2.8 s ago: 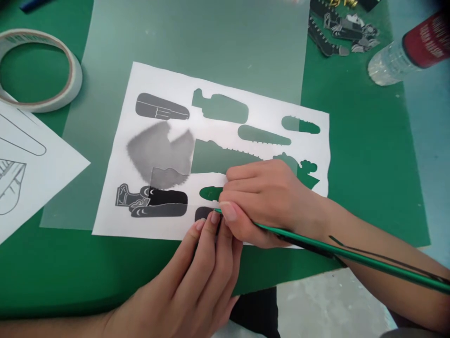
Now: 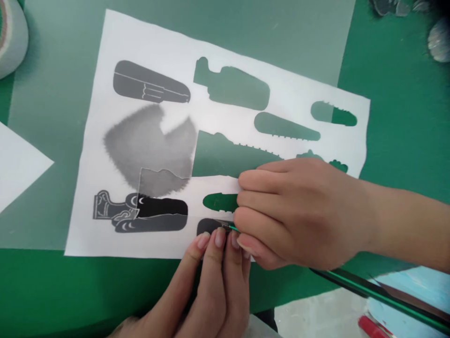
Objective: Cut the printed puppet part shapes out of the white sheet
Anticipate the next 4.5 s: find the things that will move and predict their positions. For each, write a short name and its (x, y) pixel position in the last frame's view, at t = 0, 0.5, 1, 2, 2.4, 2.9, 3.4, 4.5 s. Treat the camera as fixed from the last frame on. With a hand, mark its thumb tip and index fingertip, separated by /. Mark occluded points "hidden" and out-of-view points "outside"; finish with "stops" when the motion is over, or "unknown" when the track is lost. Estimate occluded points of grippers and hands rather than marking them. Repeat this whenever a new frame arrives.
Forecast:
green craft knife: (334, 276) (343, 278) (353, 281) (354, 282) (353, 282) hidden hidden (299, 231)
left hand: (234, 313)/(239, 264) (236, 307)/(243, 259) (233, 300)/(243, 259) (227, 289)/(245, 255) (225, 287)/(245, 255) (239, 314)/(245, 257) (243, 314)/(248, 252) (233, 316)/(239, 258)
right hand: (236, 238)/(263, 229) (242, 237)/(268, 230) (242, 240)/(268, 231) (238, 245)/(266, 230) (232, 247)/(263, 230) (287, 272)/(303, 267) unknown

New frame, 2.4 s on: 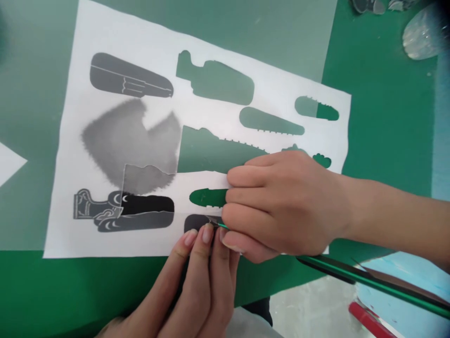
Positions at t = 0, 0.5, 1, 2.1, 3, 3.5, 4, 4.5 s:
green craft knife: (330, 267) hidden hidden (284, 223) (283, 223) (284, 222) (282, 222) (286, 224)
left hand: (217, 281)/(235, 248) (231, 307)/(234, 251) (233, 306)/(236, 245) (225, 309)/(228, 252) (227, 308)/(233, 251) (209, 304)/(238, 256) (230, 302)/(241, 250) (159, 252)/(190, 232)
right hand: (218, 241)/(250, 224) (264, 259)/(285, 255) unknown

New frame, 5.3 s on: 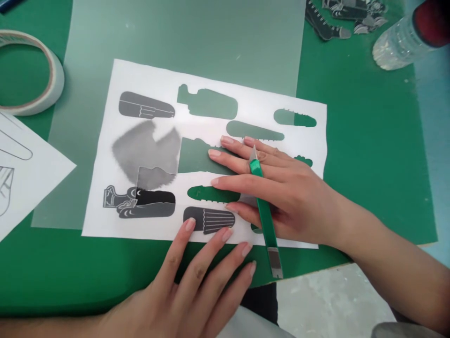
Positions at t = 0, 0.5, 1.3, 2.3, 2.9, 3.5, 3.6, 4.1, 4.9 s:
left hand: (226, 301)/(252, 270) (230, 302)/(251, 266) (230, 303)/(252, 266) (232, 305)/(253, 267) (230, 305)/(252, 266) (233, 306)/(254, 266) (233, 306)/(254, 266) (233, 303)/(253, 265) (228, 304)/(251, 266)

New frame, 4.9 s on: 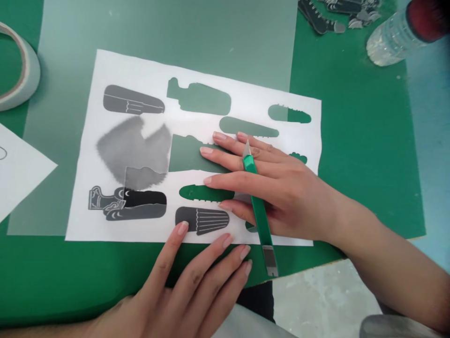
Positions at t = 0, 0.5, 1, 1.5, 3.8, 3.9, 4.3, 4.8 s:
green craft knife: (259, 209) (260, 210) (260, 210) (260, 210) (246, 206) (245, 206) (256, 212) (258, 213)
right hand: (228, 199)/(209, 187) (228, 200)/(208, 187) (229, 198)/(207, 190) (227, 198)/(208, 188) (216, 214)/(201, 187) (219, 212)/(203, 190) (223, 206)/(206, 187) (226, 201)/(208, 185)

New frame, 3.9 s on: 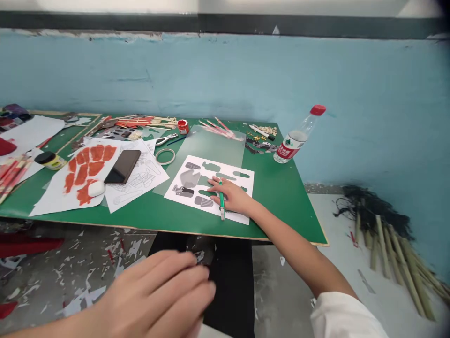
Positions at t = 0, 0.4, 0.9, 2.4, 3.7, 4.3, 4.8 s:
left hand: (183, 308)/(202, 282) (206, 236)/(210, 209) (206, 236)/(210, 208) (208, 241)/(216, 214) (201, 246)/(210, 213) stops
right hand: (212, 199)/(208, 193) (214, 198)/(209, 192) (215, 197)/(210, 191) (207, 188)/(214, 200) (208, 192)/(216, 203) stops

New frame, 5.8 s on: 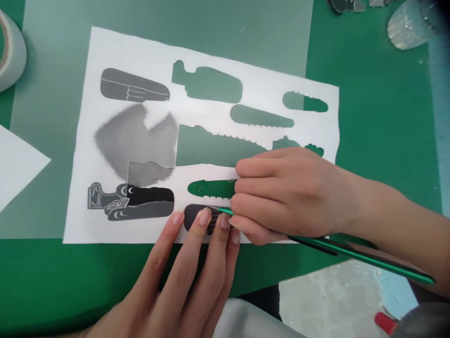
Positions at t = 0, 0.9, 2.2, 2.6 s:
left hand: (216, 293)/(228, 239) (211, 298)/(227, 244) (207, 298)/(231, 244) (212, 297)/(226, 241)
right hand: (233, 220)/(262, 213) (241, 219)/(260, 212) stops

